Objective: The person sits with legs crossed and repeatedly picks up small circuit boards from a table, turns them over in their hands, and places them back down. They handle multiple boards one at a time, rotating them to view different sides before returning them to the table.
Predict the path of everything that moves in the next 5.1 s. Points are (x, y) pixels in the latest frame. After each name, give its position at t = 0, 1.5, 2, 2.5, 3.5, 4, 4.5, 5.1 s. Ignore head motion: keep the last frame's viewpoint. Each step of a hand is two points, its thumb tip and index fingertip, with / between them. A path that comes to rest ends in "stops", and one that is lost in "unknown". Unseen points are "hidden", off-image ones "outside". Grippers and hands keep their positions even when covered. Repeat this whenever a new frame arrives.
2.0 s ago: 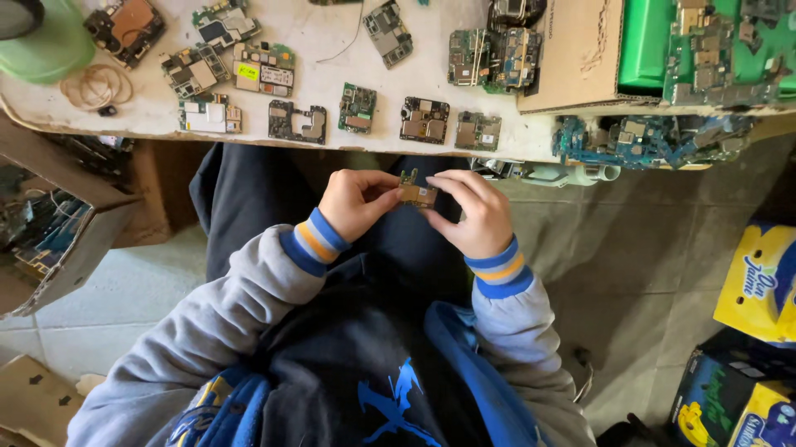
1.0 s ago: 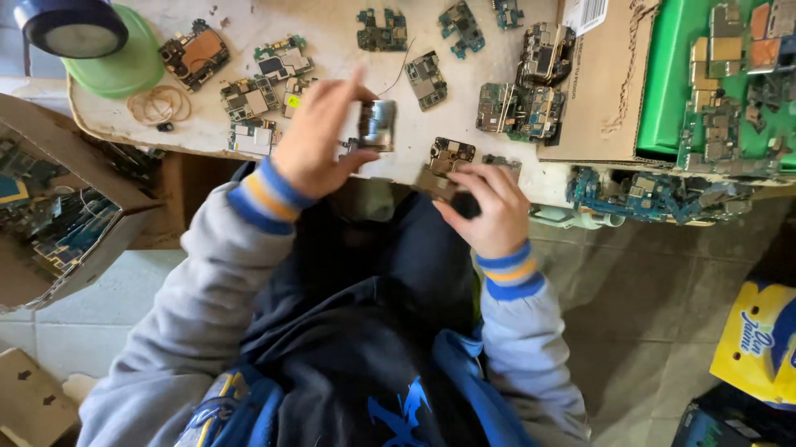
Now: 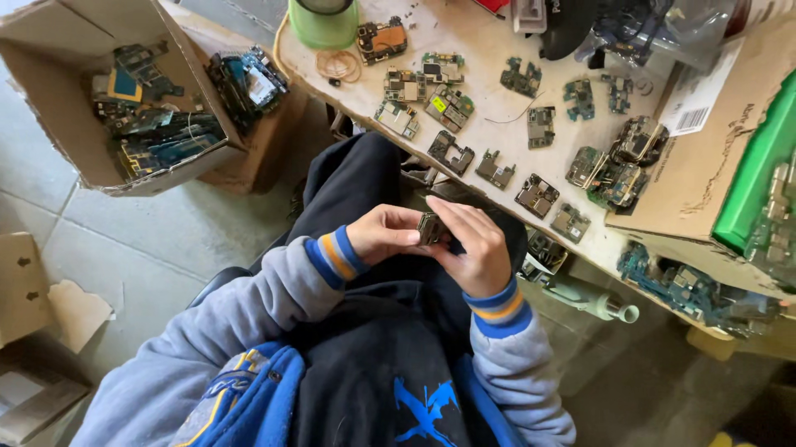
small circuit board with copper-toned shield: (433, 228) (338, 201) (358, 227) (416, 300) (426, 316) (420, 305) (429, 285) (431, 286)
small green square circuit board: (429, 228) (337, 201) (358, 228) (416, 300) (426, 316) (420, 305) (429, 286) (431, 286)
left hand: (422, 234)/(439, 222) (327, 210)/(349, 194) (342, 235)/(369, 217) (416, 309)/(417, 267) (413, 331)/(436, 318) (404, 303)/(439, 294) (416, 295)/(434, 271) (436, 310)/(458, 272)
right hand: (415, 242)/(429, 199) (443, 141)/(439, 148) (492, 330)/(525, 272) (421, 328)/(416, 303) (442, 322)/(441, 311) (446, 319)/(450, 324) (417, 327)/(449, 278) (432, 288)/(433, 276)

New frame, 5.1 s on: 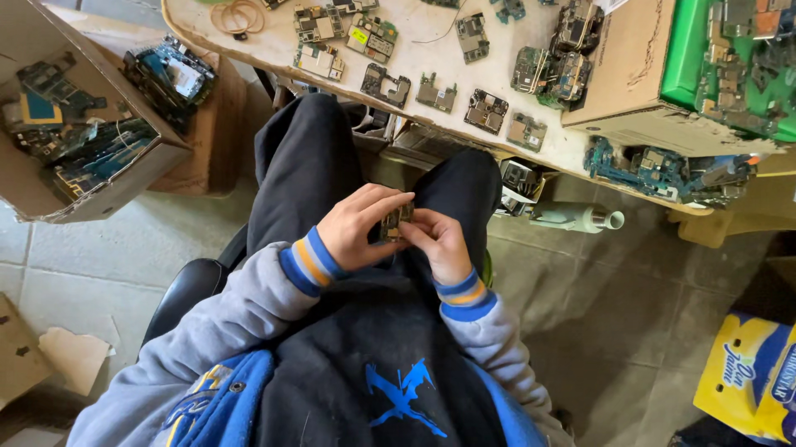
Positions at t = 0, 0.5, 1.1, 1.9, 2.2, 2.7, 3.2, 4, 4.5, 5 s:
small circuit board with copper-toned shield: (397, 221) (401, 220) (466, 133) (541, 33) (538, 20) hidden hidden hidden hidden hidden
small green square circuit board: (397, 221) (401, 219) (467, 130) (543, 27) (540, 15) hidden hidden hidden hidden hidden
dark teal notched circuit board: (507, 7) (507, 7) (507, 7) (507, 7) (507, 7) (507, 7) outside outside (506, 2) outside
left hand: (405, 240)/(414, 192) (401, 239)/(414, 198) (455, 195)/(468, 176) (377, 209)/(377, 186) (377, 210)/(377, 186) (371, 196)/(373, 173) (362, 189)/(360, 164) (363, 183)/(362, 162) stops
right hand: (402, 226)/(401, 215) (402, 222)/(401, 217) (428, 203)/(454, 183) (520, 41)/(566, 12) (519, 31)/(549, 15) (523, 31)/(541, 21) (494, 16)/outside (500, 6)/outside (501, 28)/outside (490, 22)/outside

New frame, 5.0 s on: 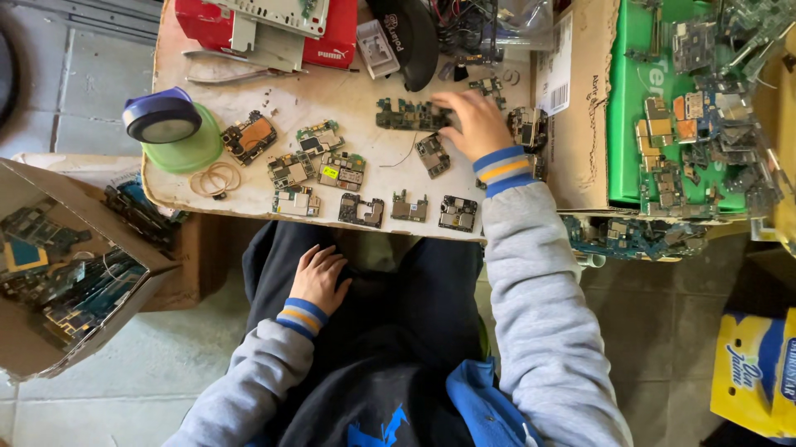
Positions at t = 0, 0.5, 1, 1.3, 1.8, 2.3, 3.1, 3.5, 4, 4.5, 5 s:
dark teal notched circuit board: (430, 117) (418, 119) (465, 106) (451, 111) (430, 120) (430, 120) (430, 120) (430, 120) (430, 120) (430, 120) hidden
blue circuit board with silver slots: (488, 89) (488, 89) (488, 89) (488, 89) (488, 89) (488, 89) (488, 89) (488, 89) (495, 85) (425, 294) (434, 391)
left hand: (352, 281)/(345, 260) (351, 281)/(345, 260) (350, 279)/(347, 259) (349, 281)/(346, 259) (351, 279)/(346, 258) (351, 278)/(346, 259) (353, 278)/(347, 260) (352, 278)/(346, 259) (351, 277)/(347, 258) (397, 331)/(388, 271) (417, 430)/(414, 396)
right hand: (445, 131)/(434, 97) (436, 134)/(432, 99) (467, 123)/(461, 80) (448, 99)/(430, 61) (453, 136)/(451, 91) (439, 139)/(439, 94) (375, 217)/(384, 179) (478, 106)/(499, 88) (494, 100)/(510, 72) (436, 309)/(462, 256) (441, 403)/(486, 342)

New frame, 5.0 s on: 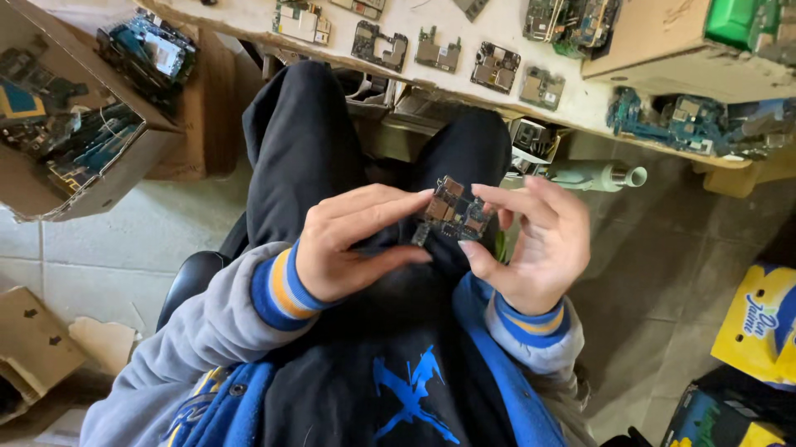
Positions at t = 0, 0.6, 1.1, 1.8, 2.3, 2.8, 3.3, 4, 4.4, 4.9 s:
blue circuit board with silver slots: (453, 215) (470, 300) (470, 325) (470, 324) (470, 316) (452, 305) (466, 294) (409, 152) (431, 132) outside
left hand: (429, 249)/(430, 203) (430, 340)/(431, 276) (425, 369)/(431, 298) (426, 368)/(427, 302) (425, 362)/(429, 295) (417, 342)/(419, 286) (431, 322)/(437, 269) (414, 191)/(422, 186) (425, 166)/(433, 163) (356, 157)/(352, 149)
right hand: (458, 240)/(522, 171) (470, 322)/(590, 301) (477, 338)/(606, 333) (476, 336)/(603, 331) (478, 334)/(599, 325) (463, 329)/(557, 292) (472, 324)/(558, 290) (427, 173)/(469, 108) (445, 144)/(448, 137) outside

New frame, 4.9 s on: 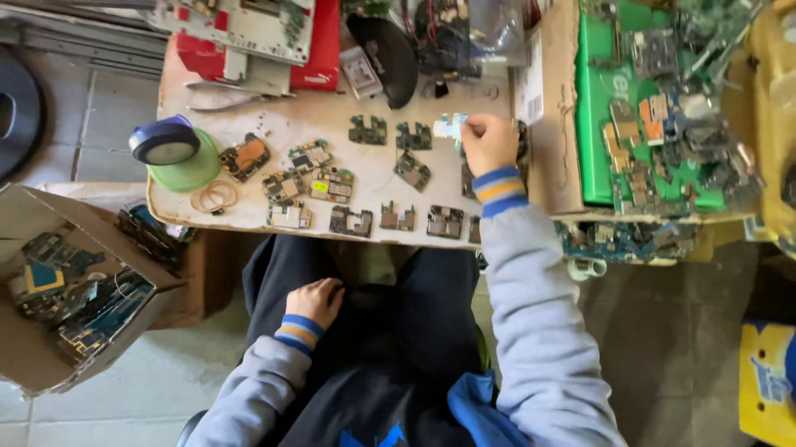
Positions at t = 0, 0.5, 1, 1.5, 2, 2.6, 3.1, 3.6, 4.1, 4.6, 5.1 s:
dark teal notched circuit board: (413, 137) (413, 137) (420, 133) (374, 124) stops
blue circuit board with silver slots: (450, 127) (445, 98) stops
green circuit board with silver shields: (284, 186) (284, 186) (284, 186) (284, 186) (284, 186) (284, 186) (302, 155) (302, 140) stops
dark circuit board with orange copper plate: (245, 155) (245, 155) (245, 155) (245, 155) (245, 155) (245, 155) (245, 155) (245, 155) (248, 148) (268, 189) (269, 192)
right hand: (459, 126)/(465, 122) (422, 154)/(416, 116) (425, 148)/(424, 120) (389, 143)/(384, 102) (378, 144)/(371, 106) (289, 193)/(268, 165) (293, 175)/(291, 139) (299, 152)/(286, 129) (271, 157)/(236, 128) (279, 199)/(270, 169) (261, 162)/(236, 130)

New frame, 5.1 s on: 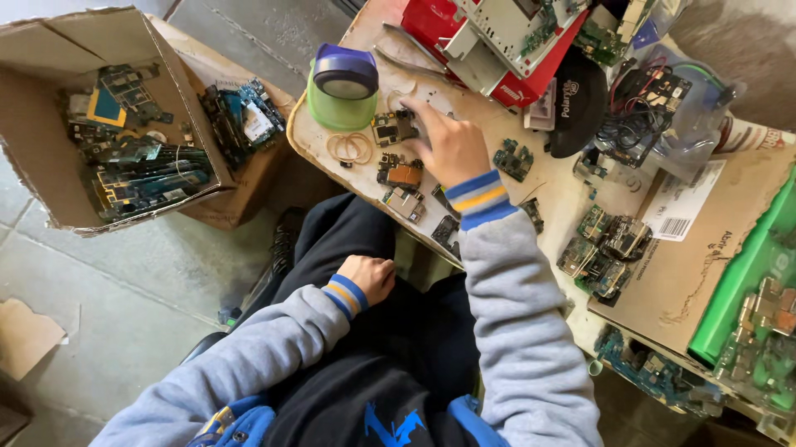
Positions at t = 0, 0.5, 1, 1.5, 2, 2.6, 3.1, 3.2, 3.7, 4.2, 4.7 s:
rectangular green circuit board with black chips: (394, 128) (411, 133) (530, 301) (460, 333) (463, 397) (479, 414) (476, 409) (476, 405) (458, 378) (453, 357) (468, 364)
left hand: (394, 277)/(383, 275) (394, 277)/(383, 275) (398, 292)/(390, 282) (468, 373)/(467, 332) (464, 433)/(488, 383) (458, 428)/(479, 379) (458, 426)/(478, 375) (457, 422)/(480, 370) (443, 395)/(462, 349) (437, 374)/(453, 327) (451, 382)/(470, 335)
right hand: (405, 141)/(406, 101) (416, 155)/(424, 116) (533, 319)/(508, 283) (446, 343)/(458, 315) (446, 408)/(495, 385) (475, 428)/(513, 425) (472, 426)/(508, 421) (473, 422)/(510, 419) (458, 393)/(491, 384) (454, 373)/(489, 364) (466, 380)/(501, 370)

